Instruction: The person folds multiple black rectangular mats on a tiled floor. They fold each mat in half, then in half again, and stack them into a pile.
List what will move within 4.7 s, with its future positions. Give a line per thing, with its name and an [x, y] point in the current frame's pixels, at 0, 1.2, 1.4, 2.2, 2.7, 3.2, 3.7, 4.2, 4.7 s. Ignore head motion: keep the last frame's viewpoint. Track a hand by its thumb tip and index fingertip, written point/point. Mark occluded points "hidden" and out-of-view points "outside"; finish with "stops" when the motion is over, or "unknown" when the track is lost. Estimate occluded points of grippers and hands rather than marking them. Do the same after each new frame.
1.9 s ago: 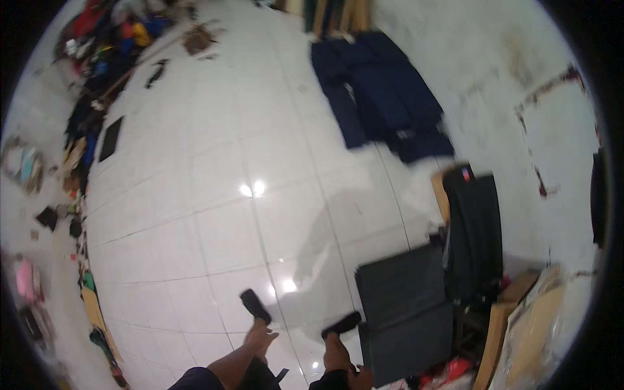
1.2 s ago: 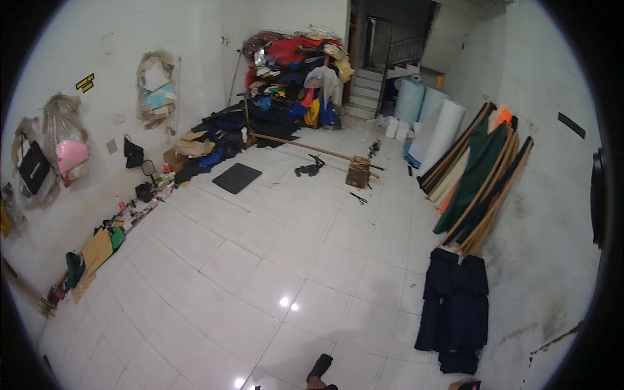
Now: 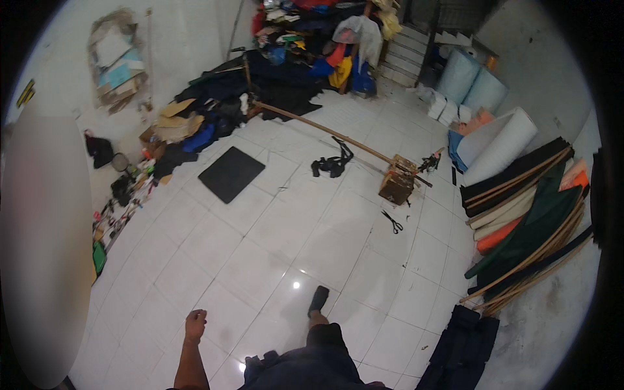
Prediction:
bundle of black fabric strips: [332, 163] [332, 163] [332, 163] [325, 174] [315, 158] [312, 142] [308, 138] [307, 129] [302, 124]
thin white foam sheet: [336, 122] [336, 122] [336, 122] [336, 122] [336, 122] [336, 122] [324, 126] [328, 119] [289, 68]
left hand: [205, 314]/[204, 315] [316, 160]/[306, 164] [325, 170]/[309, 169] [328, 175]/[324, 182] [316, 168]/[318, 172] [313, 139]/[319, 145] [310, 130]/[316, 138] [308, 125]/[313, 133] [304, 122]/[309, 131]
right hand: [362, 378]/[365, 381] [354, 173]/[359, 177] [346, 166]/[355, 164] [329, 178]/[329, 181] [322, 153]/[320, 156] [328, 135]/[321, 131] [334, 142]/[325, 139] [353, 124]/[354, 124] [299, 83]/[298, 80]

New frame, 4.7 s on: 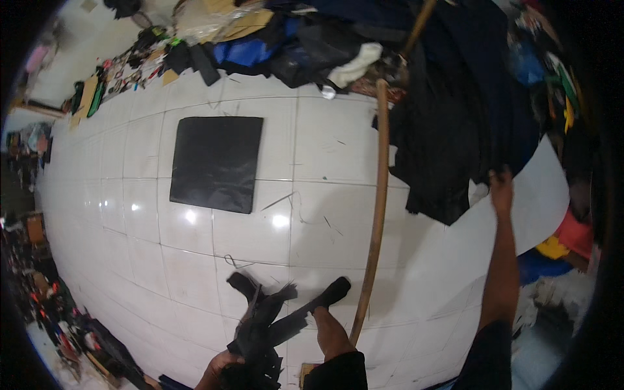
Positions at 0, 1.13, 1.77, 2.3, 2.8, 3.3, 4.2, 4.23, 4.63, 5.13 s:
bundle of black fabric strips: [259, 337] [72, 314] [50, 286] [31, 251] [26, 233] [23, 211] [21, 176] [21, 174] [19, 143] [53, 125]
left hand: [248, 352]/[260, 344] [76, 308]/[87, 301] [55, 292]/[59, 285] [35, 262]/[38, 256] [29, 241]/[32, 237] [24, 216]/[27, 213] [22, 178]/[24, 176] [22, 176]/[24, 174] [16, 143]/[19, 140] [36, 169]/[38, 174]
right hand: [492, 178]/[501, 170] [225, 158]/[241, 162] [76, 143]/[81, 142] [48, 121]/[50, 119] [54, 141]/[55, 141] [41, 130]/[43, 129] [41, 141]/[43, 141] [39, 138]/[42, 138] [39, 141]/[42, 138] [41, 147]/[43, 147]

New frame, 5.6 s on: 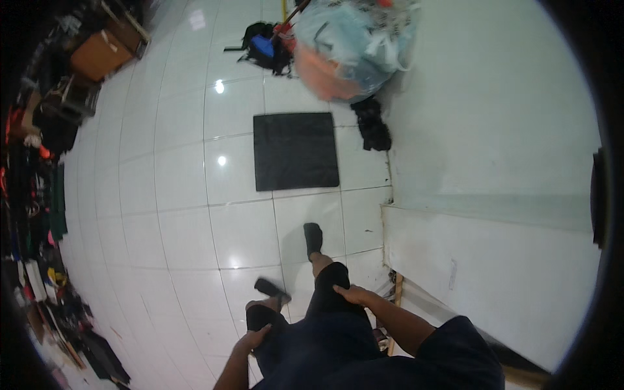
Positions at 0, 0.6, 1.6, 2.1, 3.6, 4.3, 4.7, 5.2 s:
black rectangular mat: [295, 150] [295, 150] [295, 150] [295, 150] [297, 154] [316, 147] [315, 150] [323, 152]
left hand: [268, 326]/[259, 326] [247, 233]/[246, 232] [275, 189]/[263, 187] [272, 189]/[261, 185] [264, 178]/[262, 175] [326, 179]/[323, 171] [304, 165]/[296, 165] [322, 163]/[318, 156]
right hand: [333, 284]/[345, 286] [318, 202]/[322, 199] [342, 215]/[348, 212] [341, 217]/[346, 214] [305, 194]/[308, 182] [300, 194]/[306, 185] [300, 200]/[307, 192] [345, 185]/[336, 181]

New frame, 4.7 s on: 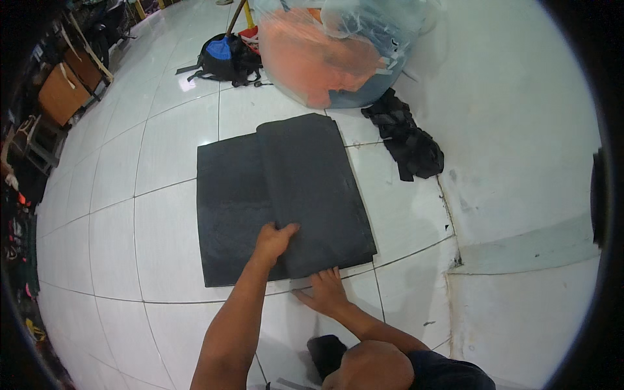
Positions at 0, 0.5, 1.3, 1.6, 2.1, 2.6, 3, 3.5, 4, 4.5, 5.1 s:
black rectangular mat: [314, 193] [328, 190] [143, 346] [166, 370] [160, 376] [150, 371] stops
black rectangular mat: [234, 207] [234, 207] [234, 207] [234, 207] [234, 207] [234, 207] [234, 207] [250, 221] [273, 218] [300, 196] [313, 193]
left hand: [293, 226]/[280, 226] [328, 213]/[316, 197] [148, 370]/[144, 360] outside [152, 387]/[141, 382] outside/[174, 387] outside/[176, 388] outside/[175, 389] [192, 349]/[190, 340] [294, 265]/[266, 245] [294, 277]/[288, 243]
right hand: [295, 295]/[309, 275] [387, 255]/[363, 248] [288, 337]/[290, 320] [300, 321]/[303, 311] [236, 279]/[229, 269] [232, 277]/[229, 269] [233, 272]/[227, 262] [225, 269]/[224, 257] [229, 255]/[234, 241] [301, 238]/[298, 227] [351, 239]/[359, 238]

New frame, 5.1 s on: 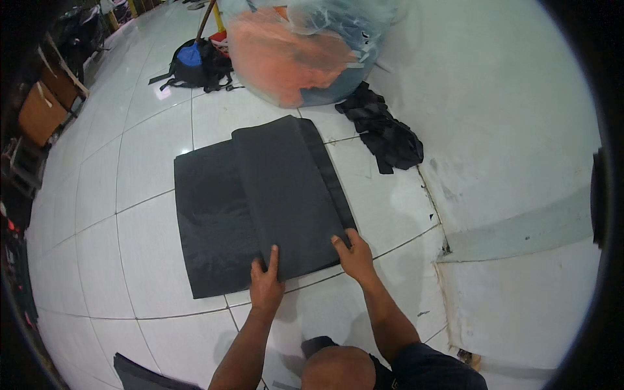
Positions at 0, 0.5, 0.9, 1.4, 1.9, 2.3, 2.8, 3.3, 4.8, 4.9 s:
black rectangular mat: [144, 378] [144, 378] [144, 378] [144, 378] [164, 385] [175, 373] [177, 380] outside hidden hidden
black rectangular mat: [291, 195] [302, 194] [299, 190] [333, 165] [343, 93] [368, 151] [416, 209] [227, 278] [164, 387] [163, 389]
left hand: [280, 281]/[271, 248] [290, 284]/[282, 253] [293, 257]/[271, 250] [244, 307]/[237, 286] outside [121, 362]/[115, 366] [124, 359]/[121, 357] [164, 387]/[164, 377] outside outside
right hand: [334, 238]/[342, 236] [352, 240]/[352, 240] [297, 220]/[322, 200] [321, 158]/[326, 158] [362, 54]/[352, 62] [373, 187]/[363, 137] [395, 341]/[405, 267] [131, 349]/[141, 316] [162, 383]/[157, 365] [158, 361]/[152, 344]

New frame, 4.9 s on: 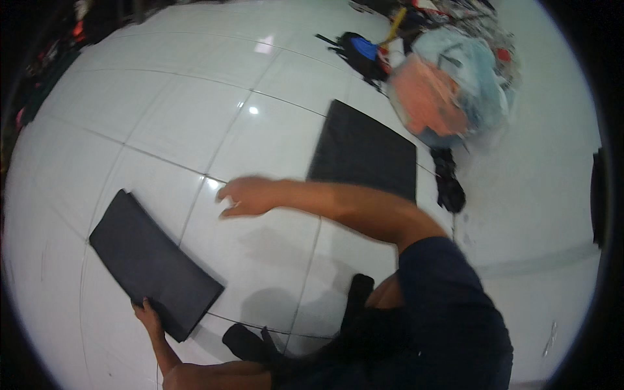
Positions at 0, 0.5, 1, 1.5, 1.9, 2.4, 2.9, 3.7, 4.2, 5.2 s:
black rectangular mat: [152, 265] [166, 253] [166, 253] [166, 253] [166, 253] [166, 253] [166, 253] [166, 253] [166, 253] hidden
black rectangular mat: [367, 154] [367, 154] [367, 154] [359, 170] [374, 170] [378, 183] [371, 186] [378, 187] [386, 199] [153, 271]
left hand: [144, 296]/[135, 293] [131, 257]/[120, 243] [304, 195]/[286, 196] [307, 186]/[299, 185] [370, 170]/[370, 160] [403, 209]/[402, 199] [373, 189]/[357, 177] [388, 187]/[372, 180] [401, 200]/[383, 194] [156, 312]/[152, 300]
right hand: [226, 219]/[223, 201] [413, 230]/[414, 232] [356, 289]/[355, 284] [363, 286]/[361, 286] [378, 221]/[383, 211] [397, 225]/[397, 218] [398, 212]/[398, 213] [414, 216]/[416, 222] [424, 240]/[406, 239] [201, 283]/[206, 266]

